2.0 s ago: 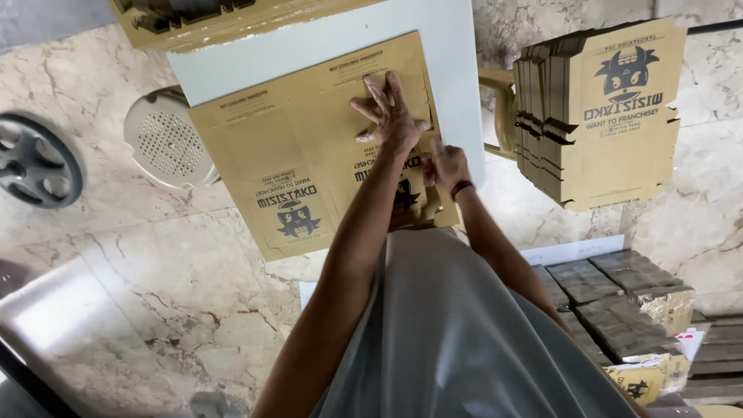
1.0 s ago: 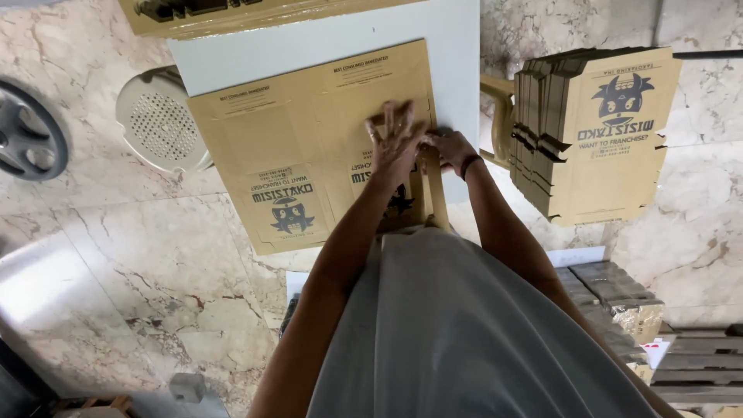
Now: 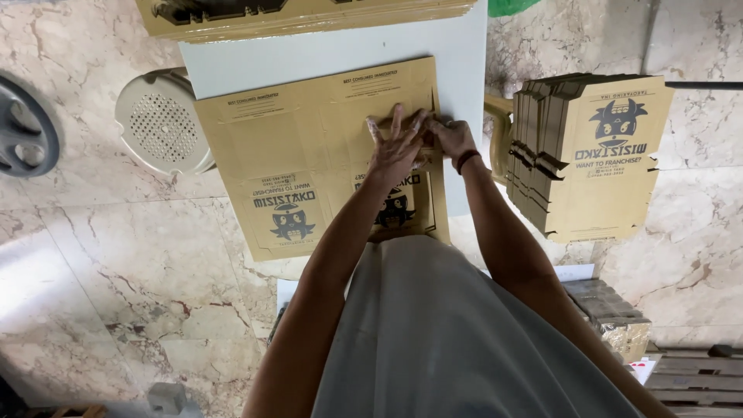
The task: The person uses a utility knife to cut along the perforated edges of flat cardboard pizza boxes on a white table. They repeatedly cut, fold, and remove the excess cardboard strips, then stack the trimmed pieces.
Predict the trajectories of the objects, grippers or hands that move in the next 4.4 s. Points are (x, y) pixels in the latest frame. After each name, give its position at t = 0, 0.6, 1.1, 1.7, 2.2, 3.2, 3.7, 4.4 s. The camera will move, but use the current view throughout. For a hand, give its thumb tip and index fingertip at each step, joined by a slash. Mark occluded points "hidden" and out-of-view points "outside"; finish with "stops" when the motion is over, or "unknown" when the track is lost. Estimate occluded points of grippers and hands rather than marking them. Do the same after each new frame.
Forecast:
printed brown die-cut cardboard sheet: (326, 157) (328, 162) (329, 167) (336, 168) (338, 169) (326, 185) (306, 174) (308, 174)
left hand: (418, 153)/(423, 136) (416, 161)/(426, 128) (395, 160)/(414, 129) (304, 239)/(310, 215) (310, 234)/(320, 200) (289, 215)/(272, 179) (243, 224)/(252, 235) (218, 215)/(240, 220)
right hand: (417, 120)/(424, 136) (416, 113)/(422, 135) (435, 190)/(449, 204) (318, 244)/(328, 245) (322, 239)/(330, 244) (269, 253)/(267, 254) (259, 268)/(268, 278) (238, 230)/(257, 246)

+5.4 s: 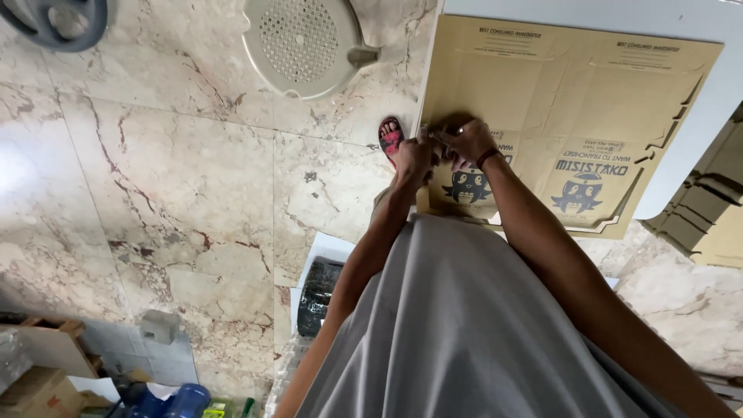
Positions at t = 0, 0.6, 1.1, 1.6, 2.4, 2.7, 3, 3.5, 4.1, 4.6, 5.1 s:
printed brown die-cut cardboard sheet: (557, 125) (559, 128) (562, 128) (555, 127) (559, 140) (549, 137) (559, 130) (577, 137) (565, 123) (570, 121) (560, 119)
left hand: (427, 129)/(436, 150) (439, 135)/(435, 146) (433, 127)/(440, 148) (425, 119)/(436, 132) (449, 122)/(454, 135) (422, 174)/(414, 164) (450, 200)/(448, 193) (441, 197)/(413, 185) (528, 130)/(534, 66) (506, 126)/(537, 69) (509, 134)/(522, 75)
right hand: (431, 134)/(449, 150) (411, 124)/(442, 136) (429, 117)/(447, 132) (430, 133)/(442, 148) (440, 106)/(443, 120) (549, 174)/(550, 171) (552, 189)/(553, 196) (555, 188)/(545, 197) (558, 168)/(547, 180) (554, 150)/(541, 163) (549, 152)/(527, 167)

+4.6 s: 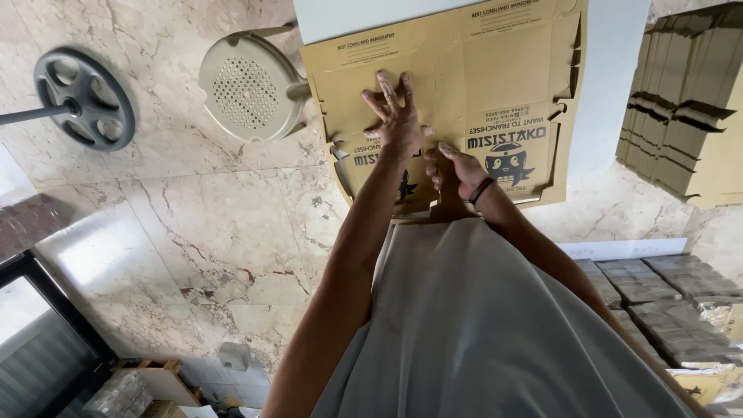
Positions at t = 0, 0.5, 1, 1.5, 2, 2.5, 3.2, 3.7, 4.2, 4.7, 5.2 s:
printed brown die-cut cardboard sheet: (450, 110) (451, 109) (448, 106) (446, 115) (445, 118) (445, 119) (442, 115) (439, 111) (442, 115) (437, 122) (442, 139)
left hand: (403, 129)/(404, 73) (419, 133)/(403, 80) (413, 137)/(404, 81) (426, 144)/(423, 160) (463, 125)/(460, 144) (448, 134)/(458, 147) (431, 134)/(444, 149) (449, 121)/(463, 135) (452, 132)/(470, 164) (408, 116)/(401, 115) (323, 107)/(312, 80)
right hand: (440, 143)/(428, 159) (438, 145)/(427, 163) (447, 146)/(434, 165) (431, 161)/(449, 155) (453, 141)/(472, 152) (456, 137)/(474, 156) (431, 121)/(461, 137) (434, 110)/(444, 106) (435, 108)/(438, 108) (536, 159)/(529, 190) (424, 224)/(430, 224)

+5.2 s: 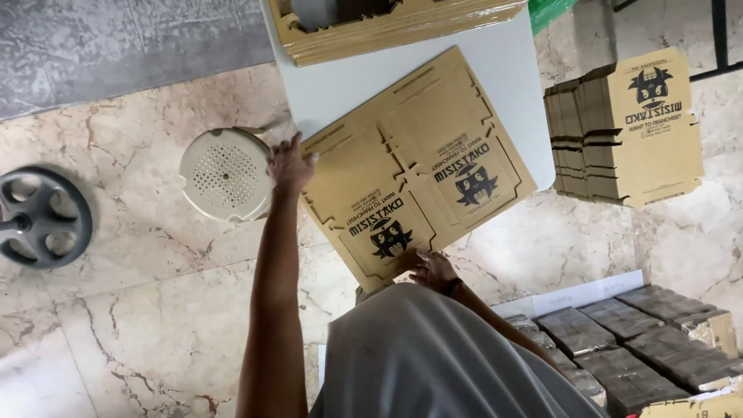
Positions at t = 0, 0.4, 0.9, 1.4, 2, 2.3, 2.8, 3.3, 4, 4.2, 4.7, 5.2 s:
printed brown die-cut cardboard sheet: (418, 168) (396, 203) (420, 176) (411, 168) (415, 141) (416, 137) (432, 141) (421, 136) (427, 136) (427, 137) (434, 134) (432, 145)
left hand: (312, 154)/(301, 133) (320, 275)/(314, 264) (491, 265)/(482, 246) (335, 237)/(302, 250) (455, 188)/(441, 157) (512, 191)/(493, 148) (510, 189)/(498, 145) (497, 200)/(498, 154) (504, 204)/(498, 155) (491, 208)/(496, 157) (474, 197)/(494, 163) (453, 191)/(488, 203)
right hand: (417, 251)/(421, 254) (452, 245)/(455, 241) (562, 157)/(570, 140) (494, 234)/(495, 229) (511, 210)/(509, 205) (514, 203)/(511, 202) (515, 203)/(510, 204) (514, 208)/(509, 206) (517, 200)/(515, 217) (514, 201)/(521, 221) (529, 195)/(507, 213) (474, 211)/(462, 220)

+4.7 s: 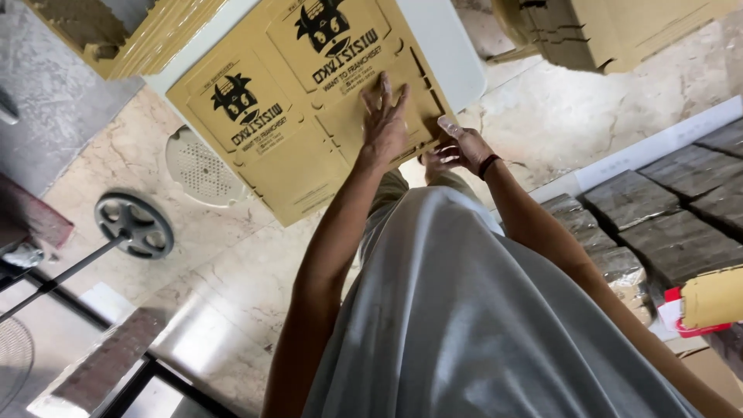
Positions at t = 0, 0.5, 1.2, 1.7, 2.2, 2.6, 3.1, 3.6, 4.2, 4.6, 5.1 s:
printed brown die-cut cardboard sheet: (311, 84) (320, 94) (326, 98) (331, 98) (334, 101) (336, 104) (339, 99) (332, 98) (333, 80) (312, 76) (311, 80)
left hand: (395, 131)/(405, 82) (351, 145)/(402, 140) (361, 151)/(405, 138) (370, 162)/(407, 137) (358, 145)/(404, 134) (356, 147)/(401, 127) (370, 138)/(406, 124) (360, 129)/(408, 119) (386, 138)/(397, 116) (419, 45)/(390, 49) (397, 39)/(394, 61)
right hand: (443, 118)/(436, 138) (389, 154)/(387, 164) (369, 170)/(371, 178) (367, 170)/(366, 180) (365, 169)/(359, 176) (368, 162)/(365, 165) (373, 160)/(373, 168) (366, 159)/(367, 175) (431, 121)/(430, 128) (424, 99)/(427, 80) (461, 108)/(454, 115)

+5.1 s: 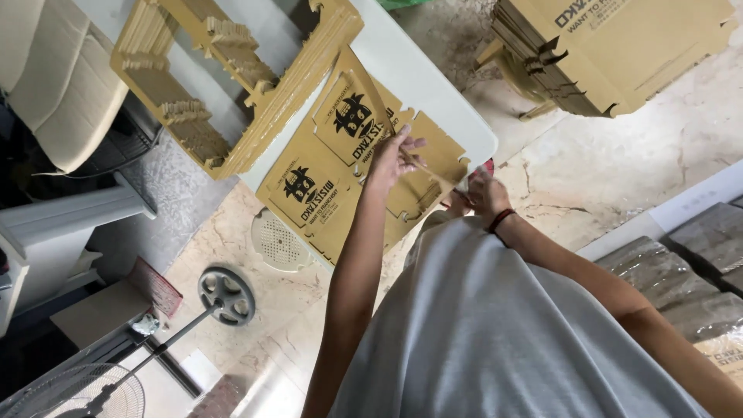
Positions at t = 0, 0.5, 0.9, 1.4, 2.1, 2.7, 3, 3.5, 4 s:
printed brown die-cut cardboard sheet: (354, 163) (330, 175) (317, 179) (341, 167) (343, 171) (343, 171) (343, 171) (352, 194) (364, 186)
trimmed printed cardboard box blank: (392, 142) (380, 136) (396, 129) (561, 32) (604, 1) (601, 5) (601, 5) hidden hidden
left hand: (408, 126)/(410, 142) (371, 166)/(379, 179) (359, 175)/(364, 190) (438, 117)/(426, 123) (434, 279)/(425, 281) (393, 279)/(376, 287) (338, 280)/(333, 288) (336, 289)/(332, 287) (387, 224)/(337, 214)
right hand: (477, 169)/(474, 174) (441, 163)/(446, 172) (445, 151)/(455, 153) (652, 71)/(661, 61) (691, 22)/(699, 30) (666, 87)/(689, 114) (462, 211)/(476, 207) (395, 237)/(395, 236) (418, 233)/(399, 233)

